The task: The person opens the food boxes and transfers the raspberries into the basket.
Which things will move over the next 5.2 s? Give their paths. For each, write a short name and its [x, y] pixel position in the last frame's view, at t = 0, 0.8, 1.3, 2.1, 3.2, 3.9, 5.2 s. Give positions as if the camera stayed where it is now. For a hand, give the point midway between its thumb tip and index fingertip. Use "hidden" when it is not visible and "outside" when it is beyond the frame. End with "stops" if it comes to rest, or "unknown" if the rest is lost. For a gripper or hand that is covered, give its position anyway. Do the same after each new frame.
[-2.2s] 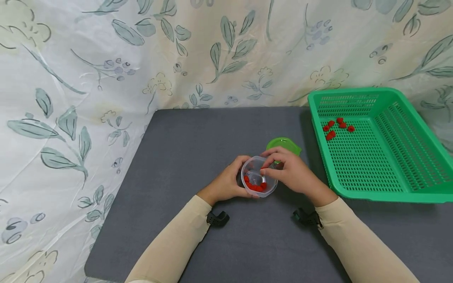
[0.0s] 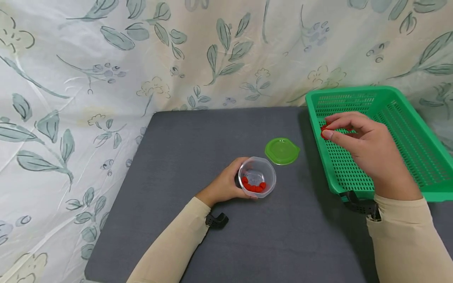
red raspberry: [323, 131] [337, 118] [337, 118] [367, 134] stops
right hand: [329, 131] [343, 114] [341, 115] [348, 110] [342, 112] [294, 142] [260, 181]

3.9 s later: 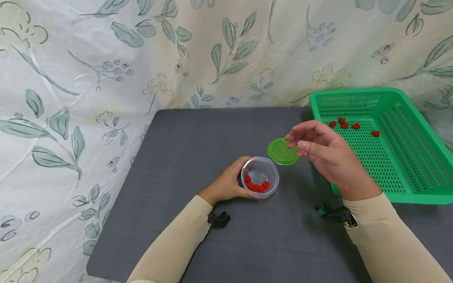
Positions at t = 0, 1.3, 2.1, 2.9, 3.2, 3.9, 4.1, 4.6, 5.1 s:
red raspberry: [248, 178] [248, 178] [248, 178] [253, 177] [255, 173] [260, 167] [262, 164] [270, 158] [294, 143]
right hand: [300, 137] [263, 177] [254, 180] [255, 180] [257, 178] [263, 170] [265, 169] [273, 162] [300, 147]

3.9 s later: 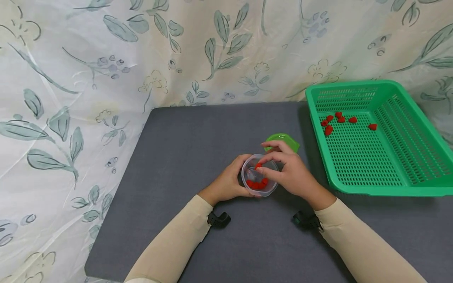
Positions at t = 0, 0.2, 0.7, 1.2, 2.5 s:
red raspberry: [258, 166] [260, 164] [268, 158] [293, 142] [339, 109]
right hand: [261, 169] [263, 168] [271, 161] [298, 146] [346, 109]

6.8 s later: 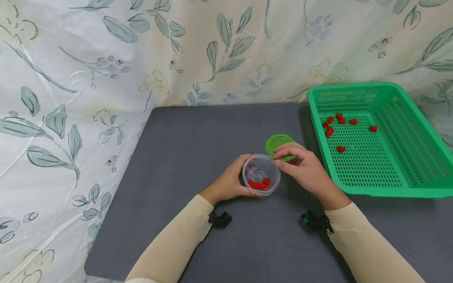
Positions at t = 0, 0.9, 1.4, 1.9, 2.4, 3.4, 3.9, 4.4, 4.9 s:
red raspberry: [251, 182] [251, 182] [251, 182] [251, 182] [251, 182] [256, 171] [260, 168] [268, 162] [290, 151]
right hand: [277, 161] [265, 177] [266, 177] [263, 176] [256, 182] [261, 173] [264, 170] [272, 166] [296, 155]

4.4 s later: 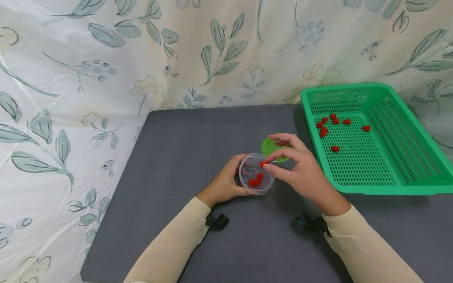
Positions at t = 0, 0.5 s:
red raspberry: [264, 164] [285, 152]
right hand: [268, 167] [291, 155]

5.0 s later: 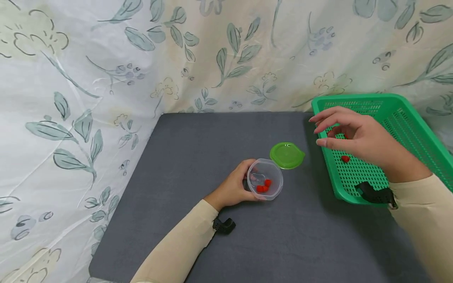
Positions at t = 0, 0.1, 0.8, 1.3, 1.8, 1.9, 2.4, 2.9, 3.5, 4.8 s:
red raspberry: [260, 189] [260, 189] [260, 189] [260, 189] [260, 189] [260, 189] [257, 185] [261, 181] [265, 177] [289, 163]
right hand: [320, 139] [311, 146] [280, 165] [269, 178] [263, 185] [262, 186] [260, 188] [264, 183] [268, 179] [296, 167]

